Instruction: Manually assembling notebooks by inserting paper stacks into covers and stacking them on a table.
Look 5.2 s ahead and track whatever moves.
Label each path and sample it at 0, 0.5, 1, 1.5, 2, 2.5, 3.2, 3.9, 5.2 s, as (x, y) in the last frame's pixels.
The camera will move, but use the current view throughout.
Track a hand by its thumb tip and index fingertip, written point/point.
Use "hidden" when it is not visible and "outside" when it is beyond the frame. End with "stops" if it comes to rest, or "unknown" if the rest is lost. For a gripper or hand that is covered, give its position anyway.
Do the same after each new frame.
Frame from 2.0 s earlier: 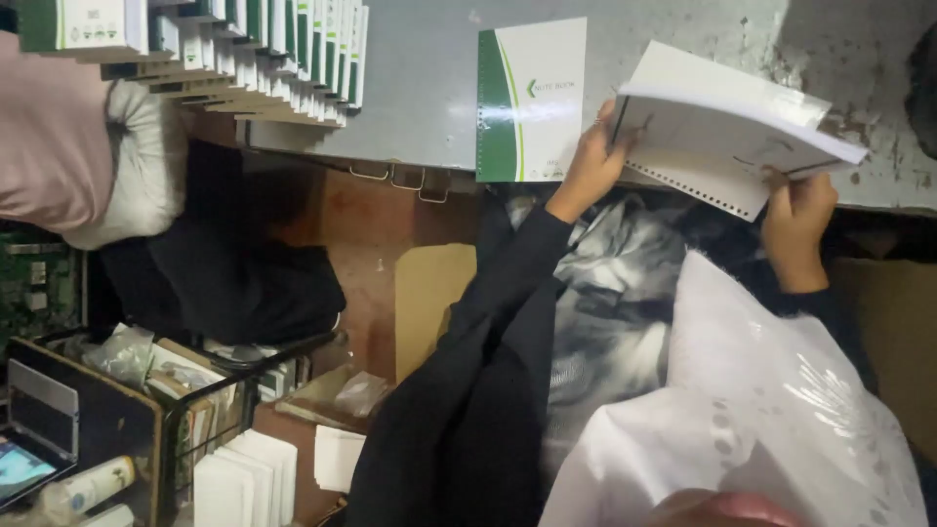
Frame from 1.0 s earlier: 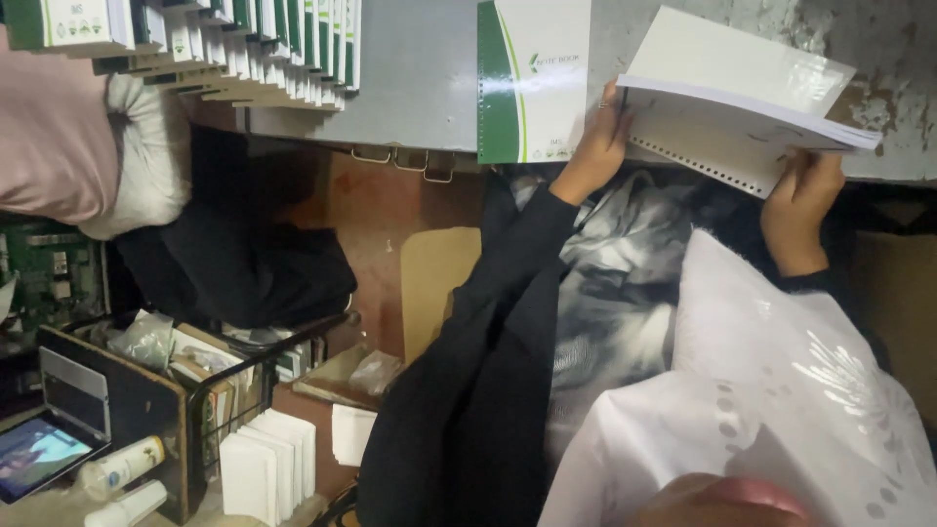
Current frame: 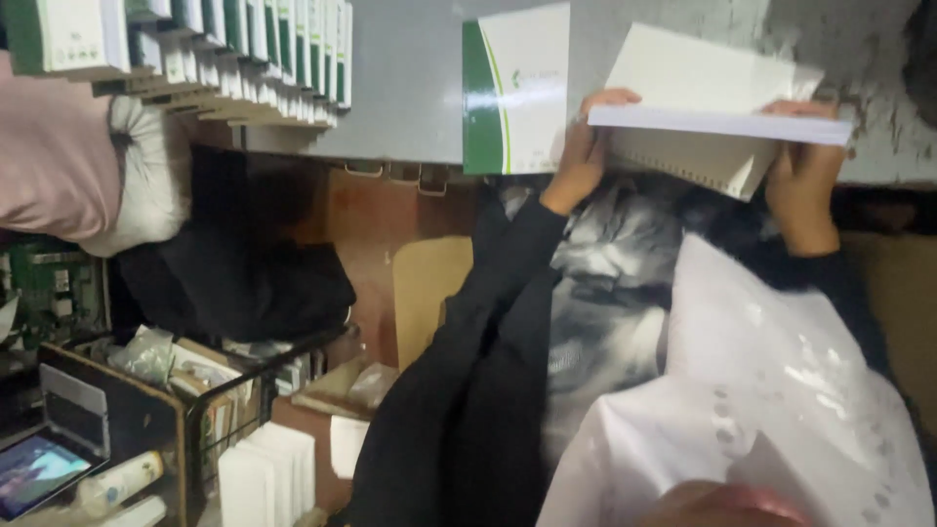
punched paper stack with title page: (717, 129) (711, 90) (687, 85) (745, 88) (727, 121) (726, 114) (708, 99) (707, 97) (701, 96)
left hand: (600, 125)/(625, 104) (608, 112)/(590, 81) (592, 117)/(592, 87) (621, 110)/(630, 85) (606, 114)/(614, 86) (597, 119)/(600, 99) (608, 115)/(601, 97) (609, 125)/(598, 105) (589, 175)/(564, 111)
right hand: (787, 128)/(784, 117) (757, 160)/(778, 106) (749, 179)/(753, 159) (833, 103)/(852, 95) (796, 137)/(800, 142) (799, 132)/(812, 125) (781, 144)/(787, 121) (792, 135)/(791, 121) (753, 184)/(797, 135)

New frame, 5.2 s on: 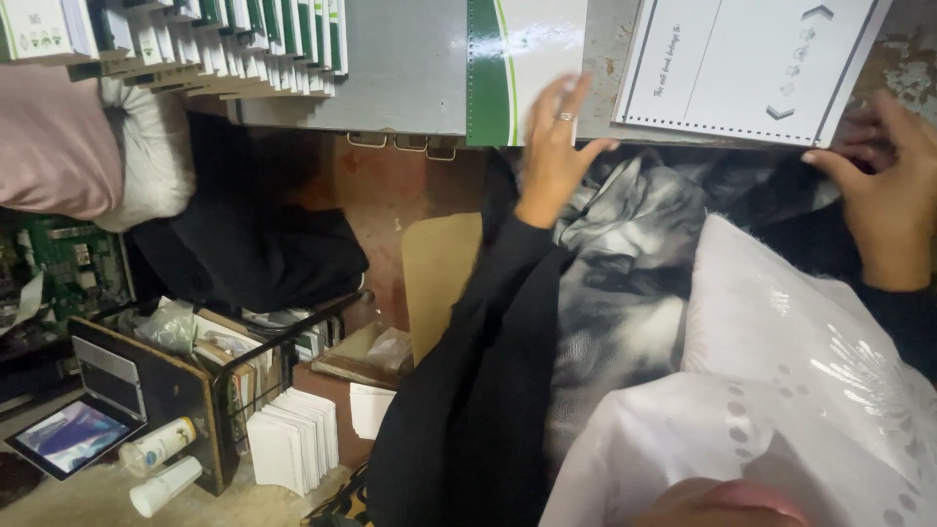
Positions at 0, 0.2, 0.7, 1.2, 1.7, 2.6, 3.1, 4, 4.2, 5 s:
punched paper stack with title page: (750, 59) (750, 59) (750, 59) hidden hidden hidden hidden (766, 97) (777, 70) (775, 71)
green and white front cover: (524, 62) (520, 65) (580, 55) (743, 80) (771, 56) (765, 49) (741, 115) (767, 111) (778, 87) (776, 89)
cream punched back cover: hidden hidden hidden hidden hidden hidden hidden (773, 80) (783, 53) (782, 53)
left hand: (615, 142)/(589, 71) (506, 149)/(533, 83) (609, 160)/(604, 108) (613, 94)/(601, 61) (643, 86)/(634, 52) (638, 99)/(612, 54) (577, 150)/(581, 143) (627, 112)/(635, 87) (640, 97)/(642, 56) (640, 97)/(640, 61)
right hand: (803, 154)/(864, 96) (845, 136)/(879, 95) (606, 135)/(604, 105) (874, 67)/(924, 29) (853, 81)/(927, 23) (835, 109)/outside (834, 175)/(888, 168) (852, 122)/(860, 113) (853, 104)/(861, 86) (859, 107)/(857, 111)

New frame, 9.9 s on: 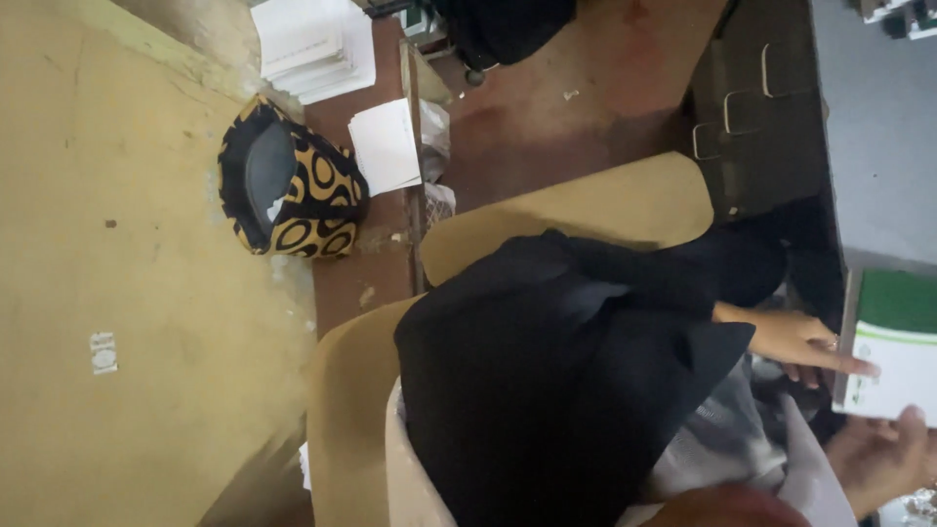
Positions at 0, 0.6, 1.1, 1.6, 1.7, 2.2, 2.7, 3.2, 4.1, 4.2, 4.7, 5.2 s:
green and white front cover: (896, 346) outside outside outside outside outside outside outside outside stops
left hand: (829, 296)/(834, 289) (908, 371)/(905, 346) (868, 401)/(864, 386) (912, 423)/(891, 401) (925, 432)/(898, 411) outside outside outside outside/(893, 416) outside/(888, 414) (913, 408)/(891, 398) (880, 444)/(872, 446)
right hand: (912, 408)/(922, 399) outside (932, 516)/outside outside outside (908, 436)/(921, 406) (880, 417)/outside (933, 457)/outside outside outside outside (927, 508)/outside

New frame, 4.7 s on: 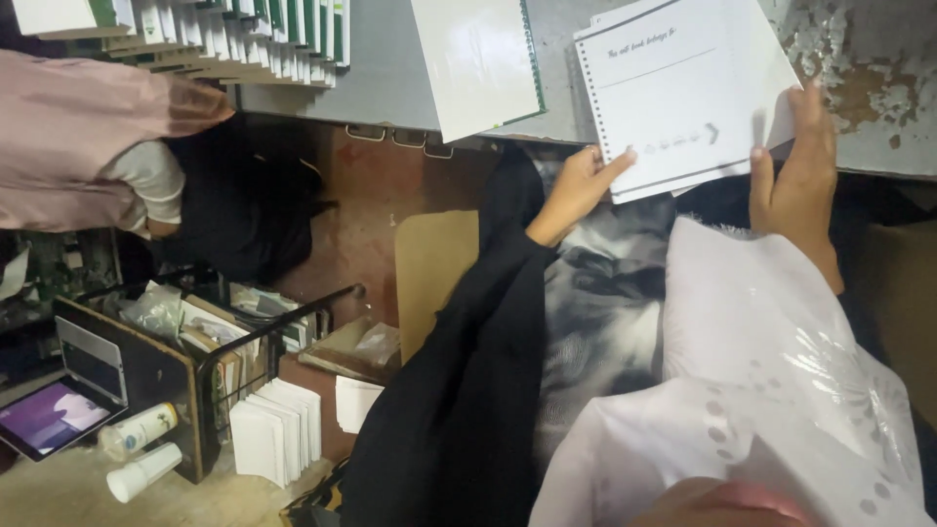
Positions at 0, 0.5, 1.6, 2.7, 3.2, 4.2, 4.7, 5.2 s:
punched paper stack with title page: (662, 95) (713, 115) (772, 94) (672, 107) (690, 112) (728, 103) (723, 97) (700, 98)
cream punched back cover: (761, 81) (790, 84) stops
left hand: (632, 153)/(633, 152) (678, 171)/(690, 164) (646, 91)/(641, 54) (631, 100)/(639, 75) (643, 102)/(640, 76) (660, 126)/(643, 122) (670, 86)/(647, 32) (699, 62)/(713, 60)
right hand: (768, 141)/(809, 85) (744, 157)/(760, 131) (829, 120)/(905, 80) (751, 158)/(766, 106) (719, 130)/(761, 89) (773, 107)/(795, 73) (758, 115)/(773, 85) (789, 79)/(759, 90)

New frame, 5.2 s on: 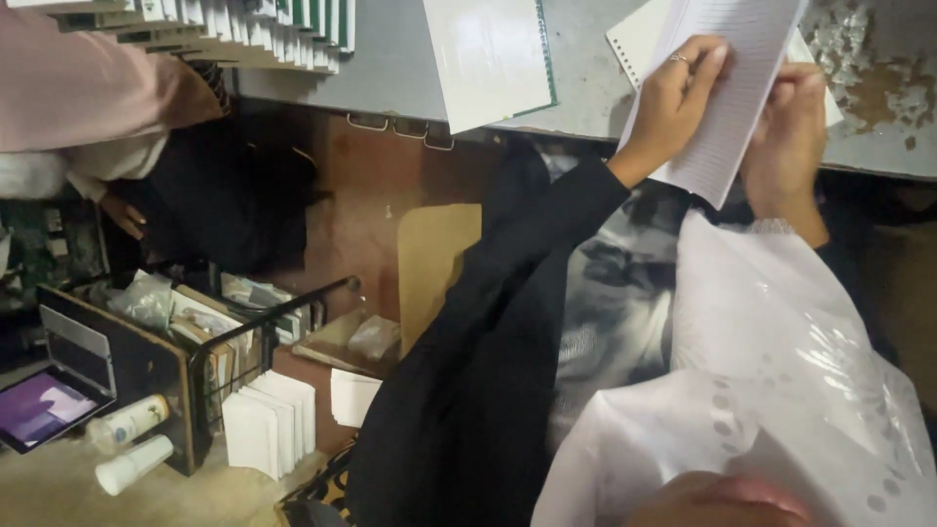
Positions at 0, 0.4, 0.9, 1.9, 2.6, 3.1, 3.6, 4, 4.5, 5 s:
punched paper stack with title page: (720, 91) (730, 97) (733, 114) (730, 123) stops
left hand: (717, 54)/(731, 53) (723, 72)/(747, 62) (733, 87)/(747, 68) (728, 100)/(738, 77) (718, 100)/(729, 71) (731, 105)/(740, 77) (723, 101)/(732, 71) (734, 106)/(742, 82) (733, 104)/(743, 82) (716, 101)/(723, 66)
right hand: (810, 74)/(777, 85) (716, 111)/(791, 24) (720, 127)/(786, 49) (715, 136)/(783, 62) (715, 139)/(785, 61) (715, 140)/(782, 65) (719, 129)/(783, 72) (715, 140)/(783, 65) stops

